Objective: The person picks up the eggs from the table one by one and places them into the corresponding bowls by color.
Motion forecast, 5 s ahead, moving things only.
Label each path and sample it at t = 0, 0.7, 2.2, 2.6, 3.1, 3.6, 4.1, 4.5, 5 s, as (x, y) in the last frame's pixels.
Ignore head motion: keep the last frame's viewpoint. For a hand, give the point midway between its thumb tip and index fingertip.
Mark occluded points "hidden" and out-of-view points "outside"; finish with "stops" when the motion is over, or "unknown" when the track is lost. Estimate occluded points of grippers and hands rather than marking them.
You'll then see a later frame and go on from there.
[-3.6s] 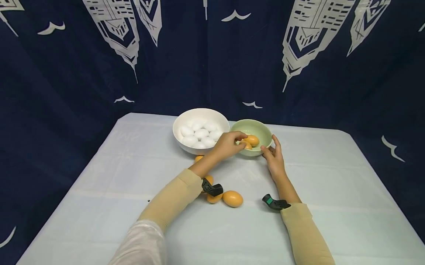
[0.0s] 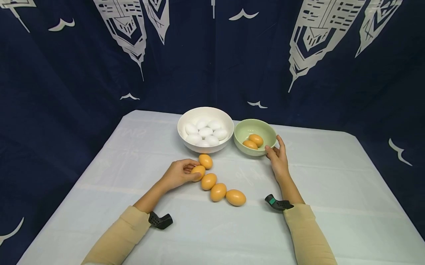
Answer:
brown egg: (198, 173) (204, 163) (236, 142) (246, 137) (251, 136) (254, 137) (261, 140) (260, 142) (258, 142)
left hand: (205, 169) (211, 160) (244, 139) (253, 134) (259, 134) (262, 135) (268, 138) (269, 141) (265, 142)

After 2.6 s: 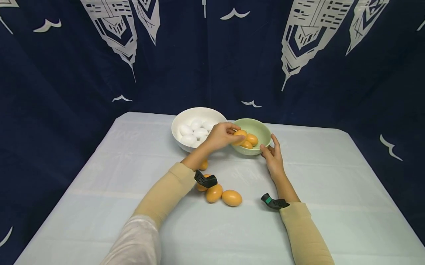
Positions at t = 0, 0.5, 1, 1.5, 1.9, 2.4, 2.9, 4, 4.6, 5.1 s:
brown egg: (240, 137) (245, 136) (248, 137) (255, 139) (255, 141) (253, 142) stops
left hand: (248, 133) (254, 133) (256, 134) (263, 138) (264, 140) (260, 141) (259, 142) (258, 141) (250, 145) (238, 152)

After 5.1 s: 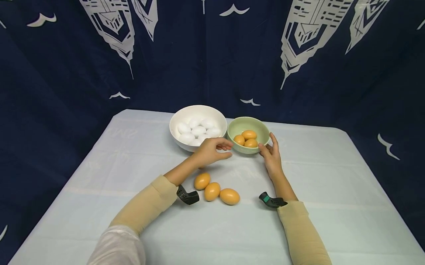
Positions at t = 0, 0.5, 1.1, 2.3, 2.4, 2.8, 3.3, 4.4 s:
brown egg: (198, 158) (198, 158) (198, 158) (198, 160) (198, 160) (198, 160) (197, 161) (210, 156)
left hand: (237, 150) (226, 153) (212, 156) (203, 160) (204, 160) (203, 161) (203, 162) (216, 156)

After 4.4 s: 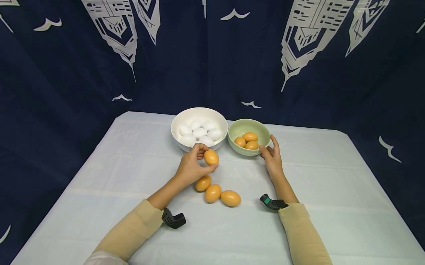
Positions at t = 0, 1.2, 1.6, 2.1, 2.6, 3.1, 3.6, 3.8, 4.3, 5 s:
brown egg: (211, 158) (230, 147) (235, 143) (243, 138) (247, 139) (249, 140) (248, 142) (250, 144) stops
left hand: (217, 158) (238, 147) (242, 142) (249, 138) (255, 138) (255, 141) (254, 141) (253, 143) (251, 142) (245, 145)

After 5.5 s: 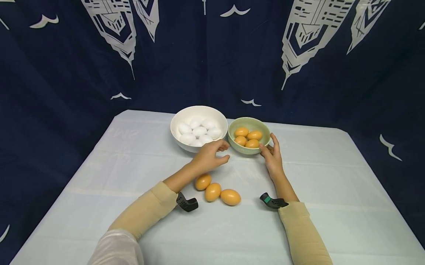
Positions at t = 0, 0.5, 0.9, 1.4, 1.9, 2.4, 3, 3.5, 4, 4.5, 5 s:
brown egg: (203, 182) (203, 182) (203, 182) (203, 182) (203, 180) (202, 181) (201, 176) (207, 167) (221, 156) (235, 150) (245, 143)
left hand: (234, 152) (223, 161) (215, 166) (210, 174) (212, 179) (211, 180) (210, 176) (215, 165) (229, 155) (244, 148) (253, 142)

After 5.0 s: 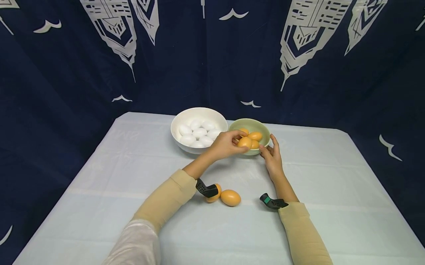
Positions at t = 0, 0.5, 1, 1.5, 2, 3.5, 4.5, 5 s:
left hand: (253, 142) (258, 139) (255, 139) (254, 142) (246, 145) (225, 172) (223, 192) (223, 194)

